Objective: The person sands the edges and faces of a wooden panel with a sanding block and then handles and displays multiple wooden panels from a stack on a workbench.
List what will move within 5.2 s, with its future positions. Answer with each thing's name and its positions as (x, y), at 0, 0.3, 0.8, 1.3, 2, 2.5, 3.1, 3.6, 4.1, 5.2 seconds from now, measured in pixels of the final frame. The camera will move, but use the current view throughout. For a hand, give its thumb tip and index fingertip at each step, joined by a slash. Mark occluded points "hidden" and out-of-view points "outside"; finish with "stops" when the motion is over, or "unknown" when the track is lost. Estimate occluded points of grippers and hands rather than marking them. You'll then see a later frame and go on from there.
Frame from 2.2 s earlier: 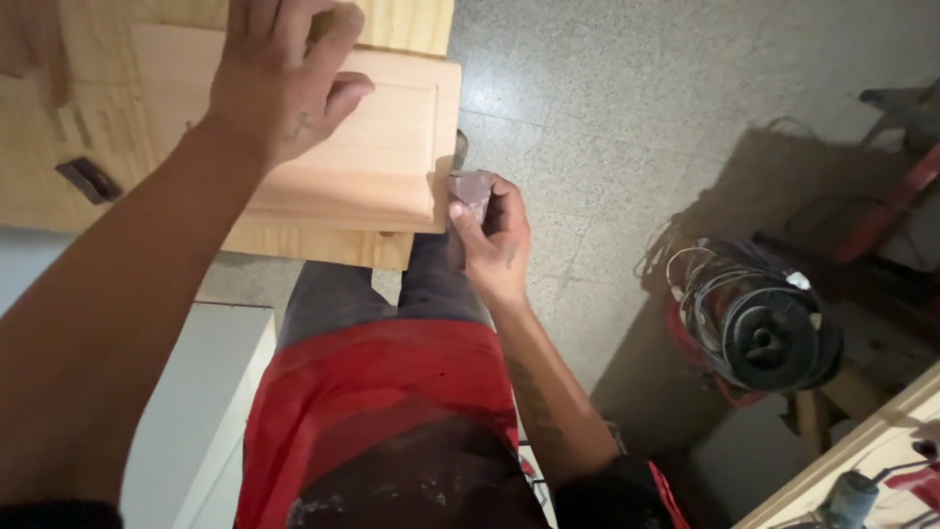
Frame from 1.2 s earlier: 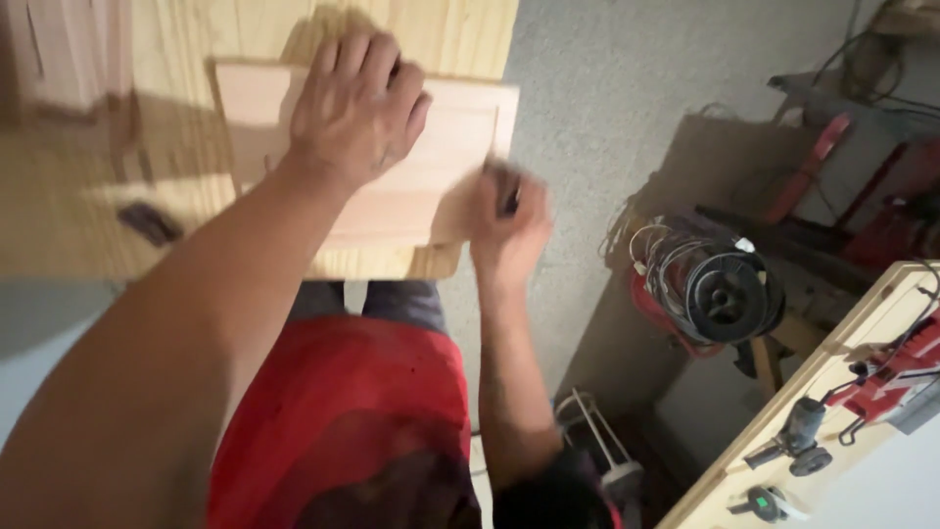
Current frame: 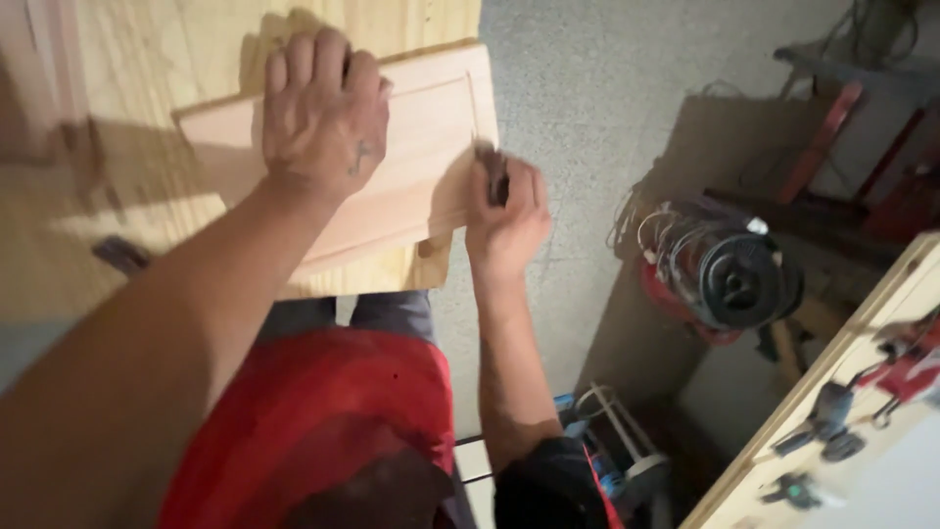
light wooden panel with routed groove: (350, 162) (349, 159) (354, 152) (351, 150) (352, 150) (358, 153) (358, 201) (352, 215) (351, 193) (358, 130)
purplish-brown sanding block: (492, 172) (489, 140) (496, 135) (496, 165) (515, 214) (490, 240) (518, 302) (503, 283) (493, 269) (526, 246)
left hand: (380, 79)/(357, 77) (378, 77)/(357, 75) (387, 77)/(366, 69) (378, 71)/(358, 78) (382, 76)/(349, 69) (451, 182)/(460, 148) (415, 144)/(425, 113) (413, 147)/(422, 123) (459, 173)/(474, 137) (458, 86)/(437, 37)
right hand: (483, 166)/(493, 168) (480, 130)/(488, 148) (489, 129)/(498, 151) (489, 160)/(495, 160) (500, 211)/(512, 213) (470, 251)/(513, 168) (500, 315)/(515, 291) (499, 302)/(479, 277) (488, 282)/(488, 255) (512, 258)/(538, 200)

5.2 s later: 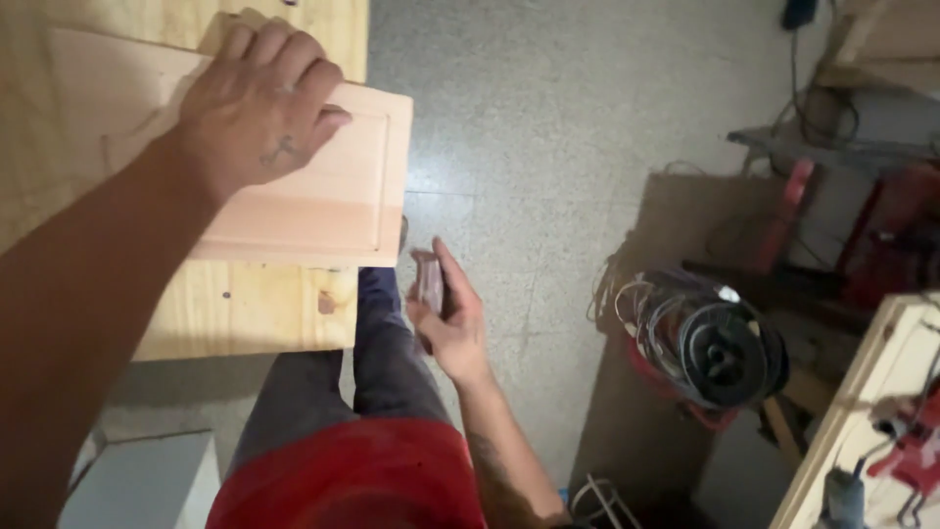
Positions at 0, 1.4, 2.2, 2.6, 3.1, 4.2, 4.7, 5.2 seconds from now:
light wooden panel with routed groove: (235, 159) (252, 146) (238, 142) (231, 136) (240, 150) (252, 169) (262, 174) (262, 165)
purplish-brown sanding block: (427, 291) (410, 144) (393, 195) (417, 201) (401, 175) (423, 203) (419, 147) (424, 87)
left hand: (345, 122)/(327, 78) (354, 85)/(330, 73) (350, 90)/(325, 64) (343, 76)/(311, 49) (353, 91)/(321, 70) (351, 110)/(317, 85) (364, 134)/(347, 110) (364, 128)/(347, 114)
right hand: (411, 303)/(440, 242) (402, 150)/(427, 108) (391, 200)/(405, 158) (399, 202)/(414, 169) (391, 184)/(406, 145) (429, 210)/(416, 185) (437, 171)/(393, 155) (417, 100)/(407, 72)

